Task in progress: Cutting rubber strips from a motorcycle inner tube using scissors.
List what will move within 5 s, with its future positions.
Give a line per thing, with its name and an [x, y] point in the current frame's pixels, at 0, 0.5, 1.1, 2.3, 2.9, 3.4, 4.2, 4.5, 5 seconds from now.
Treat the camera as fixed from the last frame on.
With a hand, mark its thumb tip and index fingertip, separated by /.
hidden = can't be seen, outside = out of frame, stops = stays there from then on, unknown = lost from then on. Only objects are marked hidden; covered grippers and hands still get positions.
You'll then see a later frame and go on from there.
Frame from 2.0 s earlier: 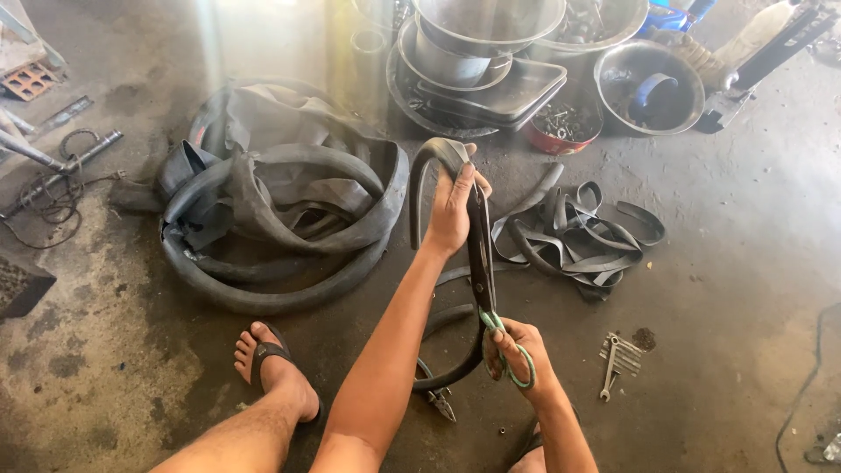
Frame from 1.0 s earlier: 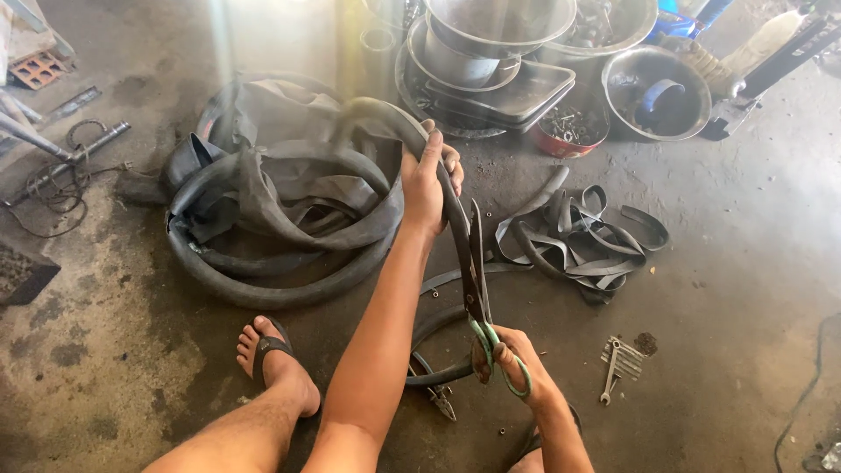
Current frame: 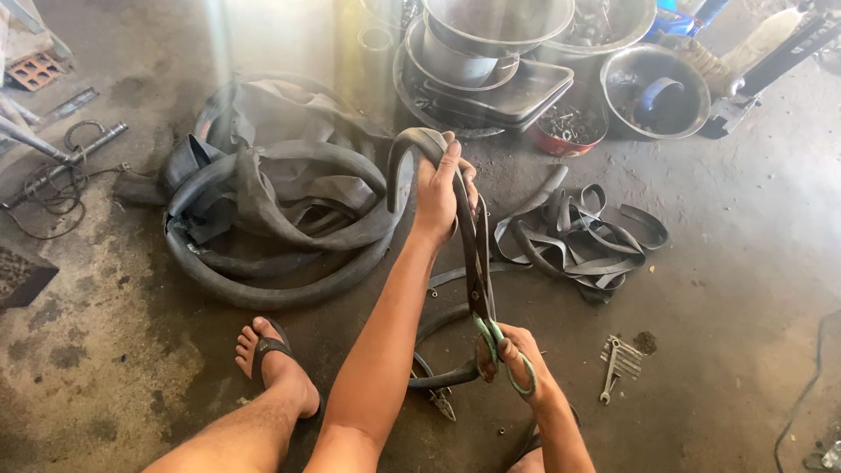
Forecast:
left hand: [452, 143]/[452, 133] [445, 140]/[454, 137] [442, 138]/[447, 149] [450, 150]/[461, 158] [444, 151]/[458, 159] [402, 134]/[435, 132] [442, 155]/[472, 156] stops
right hand: [507, 347]/[485, 357] [496, 346]/[486, 354] [491, 343]/[490, 354] [492, 339]/[491, 350] [483, 334]/[488, 351] [498, 350]/[485, 357] [513, 347]/[486, 354] [507, 348]/[491, 352] [501, 342]/[494, 352]

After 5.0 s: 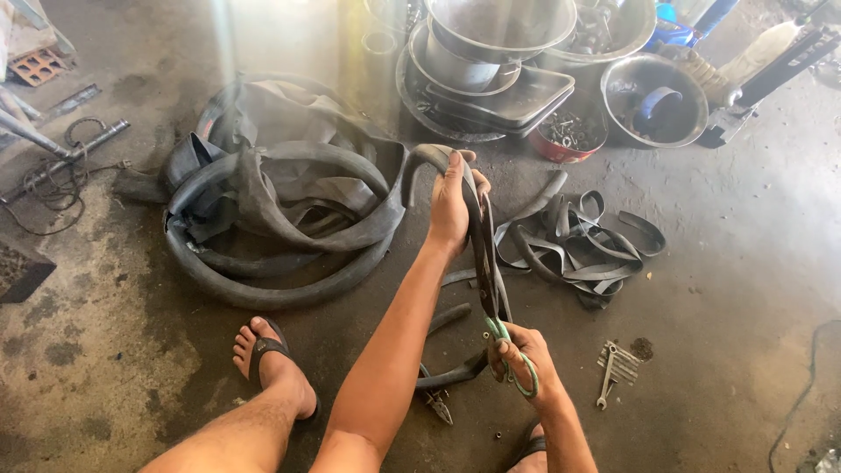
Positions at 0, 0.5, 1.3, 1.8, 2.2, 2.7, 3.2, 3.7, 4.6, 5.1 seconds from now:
black rubber inner tube length: [473, 218] [472, 218] [450, 221] [472, 228] [475, 228] [473, 229] [470, 229] [481, 236] [463, 230] [471, 229]
left hand: [450, 153]/[475, 157] [447, 154]/[469, 156] [389, 135]/[440, 131] [463, 155]/[478, 159] [463, 152]/[480, 174] [458, 150]/[475, 161] [454, 153]/[472, 158] [467, 173]/[487, 173] [426, 145]/[461, 142] [448, 156]/[475, 159]

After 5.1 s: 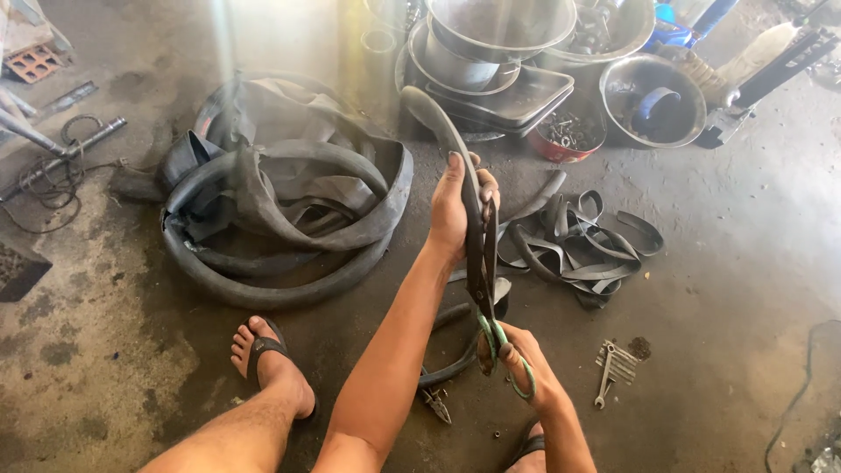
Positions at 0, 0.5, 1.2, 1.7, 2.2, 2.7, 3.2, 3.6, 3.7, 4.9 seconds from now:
green-handled scissors: [485, 296] [487, 296] [486, 298] [502, 291] [502, 290] [501, 292] [482, 296] [493, 293] [492, 292] [478, 297]
black rubber inner tube length: [473, 231] [473, 232] [474, 233] [499, 245] [501, 245] [500, 245] [472, 246] [488, 250] [487, 250] [472, 253]
left hand: [452, 157]/[478, 161] [447, 155]/[473, 161] [449, 155]/[474, 161] [490, 183]/[506, 191] [490, 182]/[507, 189] [486, 182]/[503, 191] [445, 161]/[470, 160] [468, 177]/[489, 179] [468, 177]/[488, 178] [448, 169]/[470, 172]
right hand: [507, 352]/[485, 355] [500, 345]/[492, 352] [488, 343]/[489, 351] [527, 345]/[497, 349] [523, 341]/[505, 347] [512, 339]/[499, 346] [515, 352]/[483, 358] [521, 344]/[493, 351] [520, 343]/[492, 351] [514, 346]/[479, 360]

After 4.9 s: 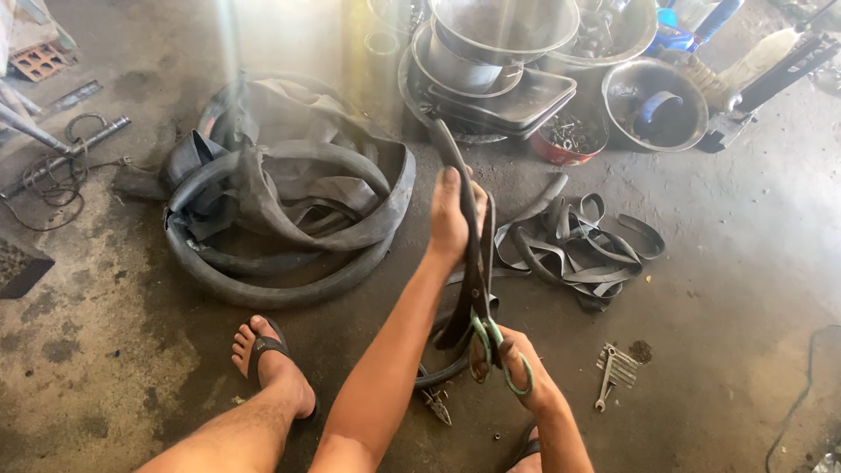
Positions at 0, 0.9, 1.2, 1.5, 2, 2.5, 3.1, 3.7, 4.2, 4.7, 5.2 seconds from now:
green-handled scissors: [478, 296] [484, 293] [485, 295] [485, 295] [503, 289] [504, 289] [487, 294] [496, 290] stops
black rubber inner tube length: [472, 252] [478, 256] [479, 256] [479, 257] [499, 260] [501, 261] [473, 261] [491, 266] stops
left hand: [447, 168]/[470, 171] [455, 176]/[477, 177] [458, 176]/[479, 179] [458, 175]/[480, 178] [489, 206]/[507, 218] [493, 210]/[514, 219] [457, 169]/[488, 172] [477, 191]/[497, 212] [475, 190]/[499, 203] [475, 190]/[497, 201] [486, 199]/[508, 212]
right hand: [514, 345]/[479, 359] [500, 340]/[487, 350] [494, 338]/[486, 348] [490, 336]/[488, 349] [531, 336]/[499, 350] [514, 328]/[501, 344] [500, 338]/[488, 350] [512, 331]/[493, 352] [501, 331]/[493, 346] [494, 329]/[492, 345] [512, 329]/[495, 344]

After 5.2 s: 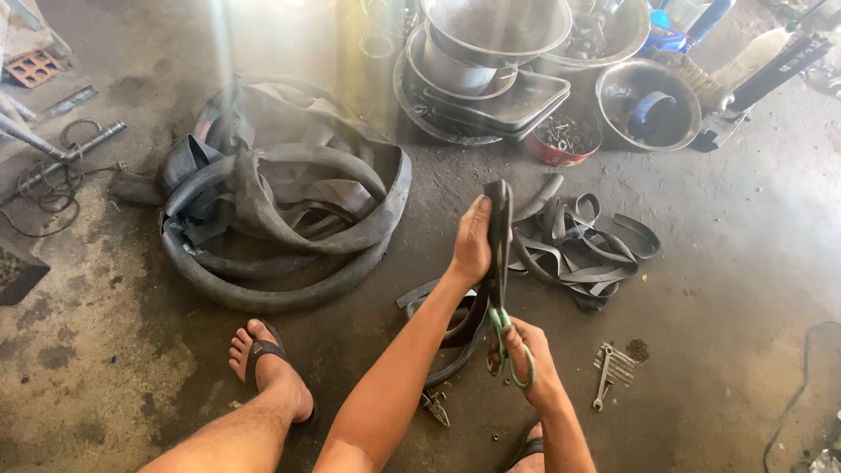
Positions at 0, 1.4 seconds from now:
green-handled scissors: [497, 288] [525, 278]
black rubber inner tube length: [491, 268] [500, 288]
left hand: [482, 200]/[504, 213] [505, 219]/[520, 220]
right hand: [510, 329]/[494, 344] [520, 314]/[512, 333]

